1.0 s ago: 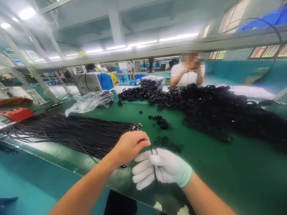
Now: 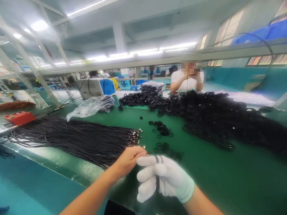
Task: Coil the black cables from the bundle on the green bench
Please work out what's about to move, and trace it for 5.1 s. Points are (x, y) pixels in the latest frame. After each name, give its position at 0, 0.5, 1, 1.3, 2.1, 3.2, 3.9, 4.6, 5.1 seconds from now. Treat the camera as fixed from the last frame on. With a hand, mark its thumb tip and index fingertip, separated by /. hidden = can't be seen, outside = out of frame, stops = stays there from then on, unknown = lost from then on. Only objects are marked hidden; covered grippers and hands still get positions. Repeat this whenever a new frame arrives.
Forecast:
black cable: (157, 173) (151, 177) (156, 166) (150, 174) (155, 162) (145, 195) (144, 179) (144, 181) (137, 191)
left hand: (144, 153)/(146, 159) (147, 175)/(143, 175) unknown
right hand: (159, 168)/(140, 161) (147, 171)/(138, 168) (157, 156)/(147, 152) (144, 167)/(138, 164) (155, 148)/(148, 143) (139, 182)/(132, 189) (140, 176)/(133, 185) (140, 200)/outside outside

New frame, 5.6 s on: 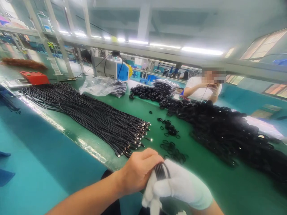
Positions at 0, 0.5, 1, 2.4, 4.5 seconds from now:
black cable: (160, 172) (160, 166) (162, 160) (184, 148) (161, 158)
left hand: (156, 166)/(166, 164) (154, 157)/(164, 157) (156, 150)/(160, 148) (158, 146)/(159, 147) (163, 175)/(165, 154)
right hand: (155, 186)/(144, 198) (166, 169)/(159, 146) (162, 160)/(151, 154) (187, 138)/(180, 137) (157, 167)/(163, 142)

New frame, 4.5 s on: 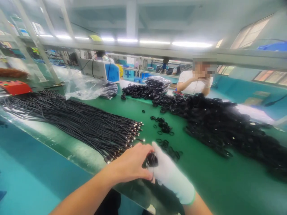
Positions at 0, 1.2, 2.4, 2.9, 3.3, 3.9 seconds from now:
black cable: (152, 160) (162, 165) (150, 153) (149, 154) (151, 150) (149, 151)
left hand: (152, 181)/(155, 156) (156, 156)/(165, 146) (151, 155)/(147, 160) (142, 149)/(149, 148) (146, 145)/(152, 144) (144, 146)/(149, 140)
right hand: (147, 171)/(155, 142) (166, 155)/(143, 161) (148, 162)/(144, 151) (148, 164)/(143, 148) (151, 156)/(146, 145) (148, 159)/(145, 148)

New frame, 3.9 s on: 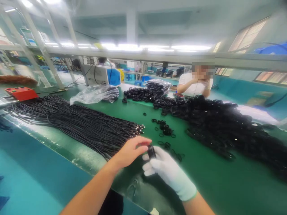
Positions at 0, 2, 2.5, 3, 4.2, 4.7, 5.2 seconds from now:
black cable: hidden (93, 153) (101, 162) (146, 173) (169, 163) (175, 171) (175, 164)
left hand: (146, 148)/(151, 143) (94, 147)/(97, 149) (100, 159)/(102, 162) (143, 175)/(144, 169) (147, 164)/(148, 165) (167, 154)/(165, 157) (148, 150)/(146, 157)

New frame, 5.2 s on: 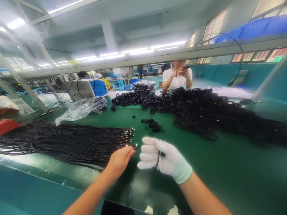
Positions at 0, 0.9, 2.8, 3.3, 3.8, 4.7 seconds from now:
black cable: (158, 159) (152, 165) (140, 172) (143, 166) (134, 182) (137, 176)
left hand: (136, 153)/(136, 160) (128, 156)/(131, 159) unknown
right hand: (155, 142)/(149, 145) (152, 153)/(137, 148) (138, 161)/(131, 156) (138, 154)/(133, 149) (128, 185)/(125, 179) (132, 175)/(125, 184)

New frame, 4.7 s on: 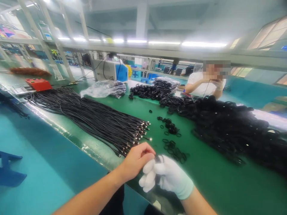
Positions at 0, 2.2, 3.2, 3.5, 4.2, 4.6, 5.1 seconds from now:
black cable: hidden (171, 173) (158, 159) (156, 187) (166, 165) (152, 184) (160, 164)
left hand: (153, 155)/(155, 156) (164, 167)/(167, 170) (150, 166)/(151, 174) (148, 191)/(145, 194) (145, 163)/(146, 175) (152, 164)/(149, 162) (141, 179)/(141, 186)
right hand: (156, 166)/(145, 172) (158, 185)/(141, 194) (199, 140)/(186, 135) (170, 139)/(162, 139) (173, 147)/(163, 146) (155, 179)/(136, 176) (163, 150)/(158, 148)

